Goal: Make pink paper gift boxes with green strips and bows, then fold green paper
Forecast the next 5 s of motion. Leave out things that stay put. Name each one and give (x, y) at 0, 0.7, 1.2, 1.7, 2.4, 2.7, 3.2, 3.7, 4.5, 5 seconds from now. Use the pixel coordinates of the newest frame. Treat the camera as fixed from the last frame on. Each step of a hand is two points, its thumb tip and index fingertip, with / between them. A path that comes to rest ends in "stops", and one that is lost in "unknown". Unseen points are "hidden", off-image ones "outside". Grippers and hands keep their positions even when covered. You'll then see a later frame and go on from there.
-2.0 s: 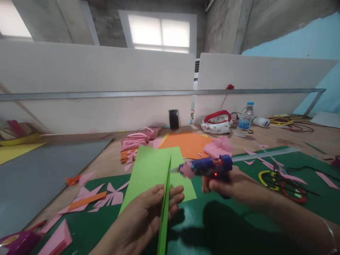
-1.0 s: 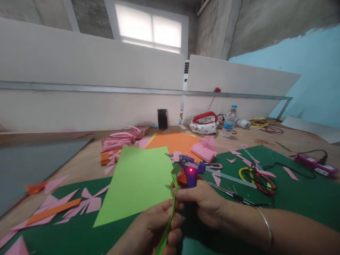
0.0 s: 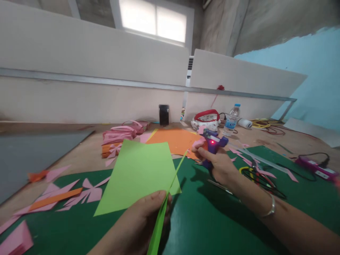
blue hot glue gun: (214, 141) (187, 191) (186, 214) (186, 191) (207, 152) (197, 158) (208, 148) (210, 151) (227, 139) (219, 146)
folded green paper strip: (167, 198) (153, 197) (152, 195) (154, 198) (163, 196) (177, 196) (186, 183) (187, 185) (189, 182) (182, 186)
left hand: (171, 194)/(170, 203) (159, 179)/(158, 191) (156, 179)/(158, 191) (160, 181)/(160, 192) (167, 187)/(167, 198) (179, 197)/(177, 211) (181, 199)/(172, 220) (186, 195)/(187, 199) unknown
right hand: (198, 150)/(200, 147) (189, 214)/(184, 205) (191, 242)/(200, 227) (186, 212)/(186, 207) (190, 161)/(193, 156) (184, 169)/(181, 165) (195, 155)/(195, 154) (190, 159)/(194, 158) (203, 145)/(207, 144) (195, 157)/(198, 154)

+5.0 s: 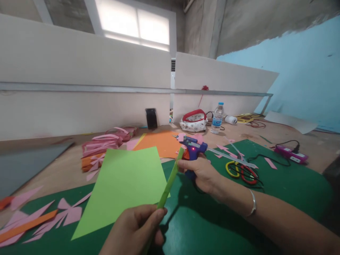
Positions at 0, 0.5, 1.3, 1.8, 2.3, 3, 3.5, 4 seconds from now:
blue hot glue gun: (194, 147) (185, 154) (183, 185) (183, 185) (184, 188) (182, 188) (220, 153) (268, 158)
folded green paper strip: (167, 191) (170, 206) (132, 224) (132, 226) (133, 227) (128, 229) (151, 208) (171, 190)
right hand: (177, 159)/(181, 156) (172, 174)/(177, 168) (167, 204)/(180, 200) (168, 205)/(182, 201) (169, 207)/(183, 202) (168, 206)/(182, 203) (212, 160)/(213, 161) (221, 155)/(219, 159)

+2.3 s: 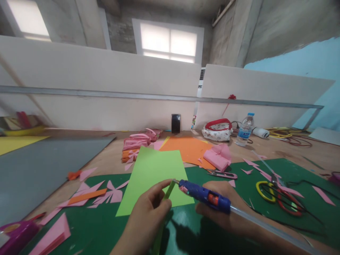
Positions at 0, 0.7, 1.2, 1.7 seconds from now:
blue hot glue gun: (207, 197) (206, 196) (250, 168) (319, 186)
folded green paper strip: (161, 221) (158, 220) (179, 207) (198, 195)
right hand: (198, 210)/(212, 210) (197, 210)/(211, 210) (243, 174)/(244, 175) (255, 170)/(251, 174)

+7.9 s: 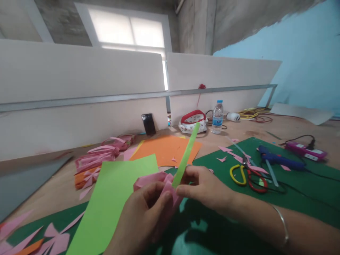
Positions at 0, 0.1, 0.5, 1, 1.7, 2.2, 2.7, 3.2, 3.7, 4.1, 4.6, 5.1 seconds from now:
folded green paper strip: (186, 154) (191, 150) (210, 153) (204, 147) (204, 168) (174, 211) (173, 213) (179, 192) (184, 176) (187, 171) (187, 176) (185, 180)
pink paper gift box: (159, 191) (160, 191) (163, 194) (163, 195) (168, 195) (163, 185) (165, 186) (162, 178) (173, 166) (178, 162) (178, 167) (181, 169)
left hand: (174, 189)/(174, 199) (176, 191)/(176, 200) (175, 188)/(176, 202) (175, 185)/(176, 198) (181, 173)/(178, 189) (178, 172)/(177, 185) (181, 178)/(183, 181) (177, 185)/(177, 180) (172, 185)/(181, 179) (172, 183)/(176, 165) (188, 187)/(181, 188) (187, 181)/(187, 193)
right hand: (175, 191)/(173, 185) (174, 191)/(173, 187) (172, 187)/(172, 186) (176, 186)/(175, 186) (182, 176)/(179, 183) (179, 177)/(175, 177) (184, 176)/(176, 177) (181, 178)/(186, 184) (191, 159)/(196, 166) (195, 153)/(200, 159) (194, 158)/(200, 163) (197, 155)/(201, 161)

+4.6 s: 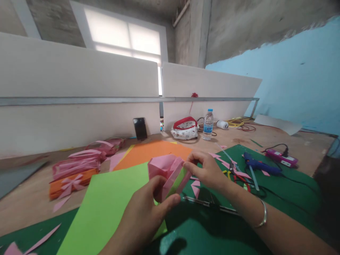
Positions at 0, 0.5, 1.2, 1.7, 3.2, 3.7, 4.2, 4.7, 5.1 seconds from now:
folded green paper strip: (177, 182) (175, 186) (174, 187) (162, 179) (155, 179) (159, 184) (163, 186) stops
pink paper gift box: (168, 174) (171, 175) (171, 173) (155, 163) (144, 161) (147, 165) (151, 167) stops
pink-handled thread snips: (194, 177) (194, 177) (194, 177) (194, 177) (177, 188) (180, 189) (176, 192) stops
left hand: (177, 193)/(170, 195) (177, 187)/(176, 199) (176, 193)/(176, 187) (162, 184)/(161, 182) (157, 176)/(152, 172) (164, 181)/(157, 177) (167, 186)/(162, 180) (166, 189)/(162, 181) (166, 189)/(162, 181)
right hand: (184, 164)/(189, 169) (187, 161)/(191, 167) (186, 159)/(189, 165) (205, 165)/(203, 171) (180, 186)/(187, 197) (179, 189)/(196, 192) (178, 192)/(193, 195) (178, 192)/(194, 198) (177, 193)/(192, 198)

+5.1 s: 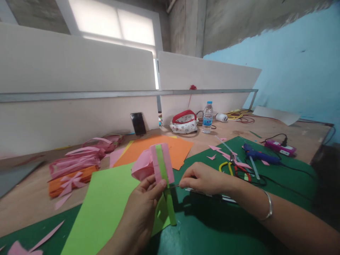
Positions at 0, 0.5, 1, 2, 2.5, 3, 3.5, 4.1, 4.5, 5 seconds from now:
folded green paper strip: (166, 181) (166, 181) (164, 179) (161, 167) (164, 168) (171, 170) (175, 172) (174, 182) (173, 174) (175, 175)
pink paper gift box: (154, 164) (153, 164) (152, 164) (153, 166) (157, 168) (164, 172) (168, 180) (167, 187) (174, 186) (171, 183)
pink-handled thread snips: (177, 186) (177, 186) (180, 184) (180, 191) (199, 172) (214, 157) stops
left hand: (168, 183)/(164, 175) (167, 183)/(163, 176) (165, 182)/(163, 175) (165, 183)/(163, 177) (170, 185)/(167, 177) (173, 184)/(165, 174) (175, 187)/(172, 169) (165, 192)/(169, 182) (169, 191)/(174, 188) (166, 191)/(175, 189)
right hand: (180, 186)/(195, 190) (179, 187)/(193, 192) (182, 185)/(188, 192) (180, 189)/(186, 197) (191, 176)/(183, 164) (172, 189)/(175, 190) (178, 180)/(176, 187) (178, 185)/(177, 192) (180, 181)/(179, 188) (180, 183)/(179, 189)

